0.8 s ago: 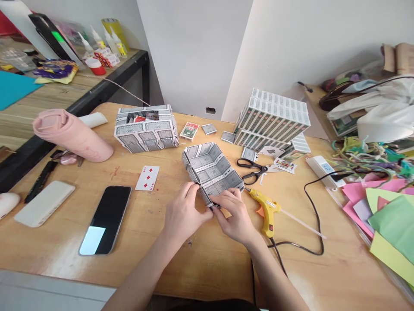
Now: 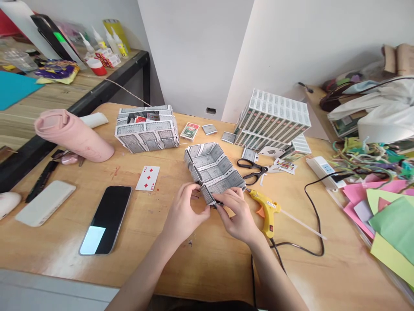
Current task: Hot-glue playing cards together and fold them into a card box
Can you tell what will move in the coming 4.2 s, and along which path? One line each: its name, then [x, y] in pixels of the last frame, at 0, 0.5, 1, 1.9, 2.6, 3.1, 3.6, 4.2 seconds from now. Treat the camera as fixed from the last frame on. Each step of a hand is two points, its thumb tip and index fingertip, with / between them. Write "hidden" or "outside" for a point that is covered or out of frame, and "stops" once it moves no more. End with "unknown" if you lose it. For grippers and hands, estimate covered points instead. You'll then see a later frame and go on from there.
left hand: [203, 205]/[201, 190] [204, 202]/[203, 186] [208, 201]/[204, 189] [208, 200]/[205, 190] stops
right hand: [219, 205]/[210, 200] [220, 203]/[213, 198] [221, 202]/[214, 197] [223, 203]/[215, 197] [222, 204]/[212, 198] [224, 204]/[213, 199] [223, 205]/[214, 202] [227, 199]/[218, 192]

